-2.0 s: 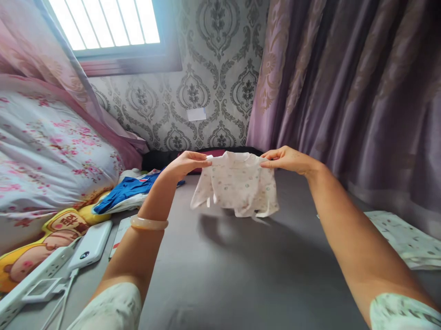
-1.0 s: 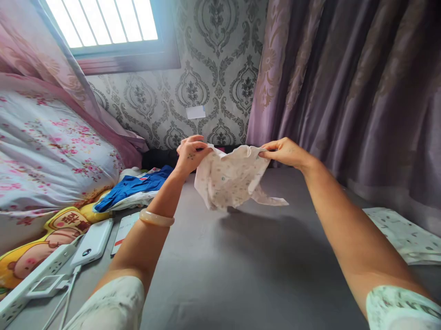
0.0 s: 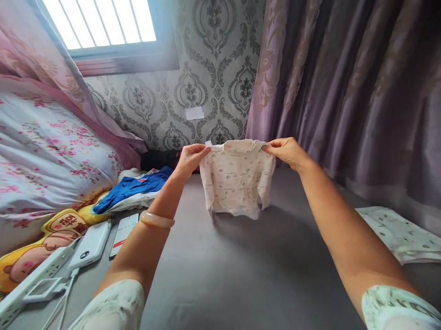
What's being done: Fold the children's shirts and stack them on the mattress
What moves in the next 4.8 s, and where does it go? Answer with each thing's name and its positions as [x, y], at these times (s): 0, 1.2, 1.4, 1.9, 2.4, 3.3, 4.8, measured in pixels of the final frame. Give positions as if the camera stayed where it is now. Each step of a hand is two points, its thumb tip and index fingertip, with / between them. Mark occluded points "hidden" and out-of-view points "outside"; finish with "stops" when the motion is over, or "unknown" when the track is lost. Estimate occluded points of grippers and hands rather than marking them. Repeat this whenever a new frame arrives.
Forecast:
white patterned long-sleeve children's shirt: [237, 179] [234, 240] [234, 240] [233, 231] [233, 223] [233, 223] [226, 216]
left hand: [213, 148]/[211, 150] [208, 184]/[204, 189] [211, 194]/[211, 198] [213, 193]/[213, 195] [213, 189]/[213, 191] [221, 188]/[220, 189] [252, 198]/[255, 194]
right hand: [258, 145]/[262, 150] [255, 187]/[261, 191] [249, 196]/[254, 200] [249, 195]/[251, 196] [247, 190]/[250, 190] [239, 189]/[240, 188] [281, 223]/[284, 224]

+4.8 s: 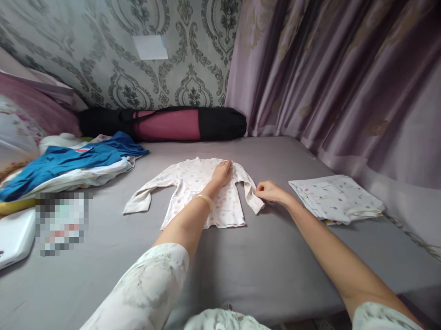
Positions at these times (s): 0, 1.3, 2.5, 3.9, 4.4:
white patterned long-sleeve children's shirt: [201, 189] [203, 189] [203, 189] [210, 194] [201, 195]
left hand: [230, 169]/[233, 165] [235, 170]/[235, 164] [235, 171]/[236, 166] [211, 187]/[211, 181] [188, 191]/[189, 180]
right hand: [257, 194]/[259, 195] [278, 177]/[276, 170] [237, 173]/[242, 168] [213, 171]/[216, 163] [201, 168]/[205, 159]

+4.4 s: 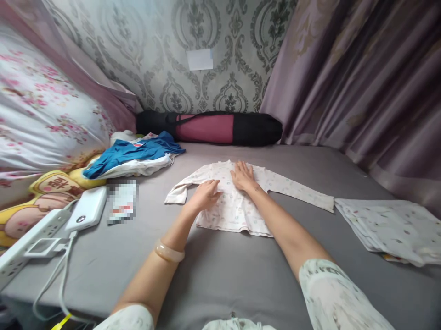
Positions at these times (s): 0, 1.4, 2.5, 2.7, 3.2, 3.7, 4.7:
white patterned long-sleeve children's shirt: [231, 198] [244, 194] stops
left hand: [220, 193]/[222, 182] [160, 179]/[165, 178] unknown
right hand: [232, 171]/[236, 164] [217, 168]/[223, 163] [216, 169]/[220, 163] [212, 170]/[217, 164] stops

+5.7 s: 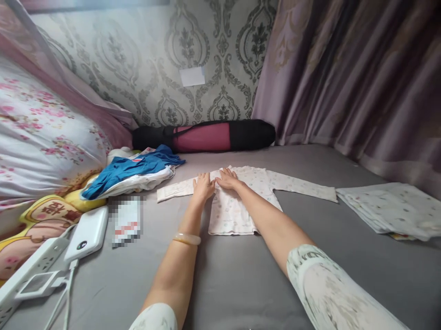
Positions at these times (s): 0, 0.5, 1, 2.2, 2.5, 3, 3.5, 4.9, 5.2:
white patterned long-sleeve children's shirt: [240, 199] [240, 199] [241, 199] [248, 201] stops
left hand: [213, 181]/[211, 175] [225, 185]/[222, 179] [227, 187]/[222, 180] [217, 223]/[209, 231] [217, 224]/[208, 229] [212, 221]/[204, 218] [230, 208]/[226, 206] [291, 207]/[270, 192] [294, 212]/[273, 196]
right hand: [217, 176]/[220, 169] [243, 174]/[246, 167] [244, 173]/[246, 166] [284, 225]/[300, 232] [285, 228]/[301, 230] [291, 228]/[304, 228] [284, 197]/[286, 202] [256, 179]/[255, 171] [251, 176]/[252, 168]

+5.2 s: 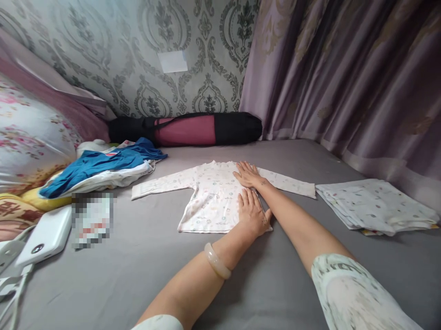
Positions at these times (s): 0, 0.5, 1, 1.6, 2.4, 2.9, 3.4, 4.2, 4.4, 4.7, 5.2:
white patterned long-sleeve children's shirt: [222, 195] [222, 195] [223, 197] [224, 196] [230, 189] [233, 183] [233, 188] [220, 195] [222, 194] [226, 193] [222, 195]
left hand: [272, 209]/[253, 192] [261, 196]/[256, 198] [249, 204]/[254, 197] [259, 199]/[252, 188] [248, 177]/[250, 170] [253, 179]/[252, 168] [236, 170]/[236, 165] [206, 158]/[213, 166] [213, 164]/[211, 168] [207, 165]/[209, 167] [201, 168]/[204, 169]
right hand: [234, 172]/[237, 164] [253, 163]/[252, 155] [308, 187]/[301, 187] [287, 163]/[289, 162] [269, 144]/[273, 142] [262, 142]/[262, 140] [249, 147]/[250, 145] [211, 162]/[214, 163] [227, 154]/[229, 155] [250, 156]/[246, 155] [230, 170]/[236, 163]

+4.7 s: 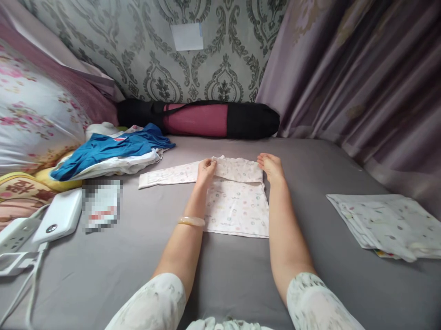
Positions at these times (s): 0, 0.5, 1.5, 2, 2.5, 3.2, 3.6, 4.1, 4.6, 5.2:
left hand: [216, 161]/[217, 163] [210, 163]/[212, 164] [225, 171]/[223, 161] [228, 171]/[219, 164] [218, 172]/[216, 166] [229, 173]/[223, 166] [229, 172]/[222, 165] [227, 171]/[217, 164] [225, 170]/[214, 164] [199, 165]/[195, 163]
right hand: [262, 155]/[259, 154] [239, 168]/[246, 161] [234, 167]/[239, 159] [236, 167]/[244, 160] [244, 168]/[256, 163] [234, 170]/[239, 163] [238, 169]/[245, 161] [246, 168]/[256, 163] [249, 168]/[260, 163] [241, 168]/[251, 162]

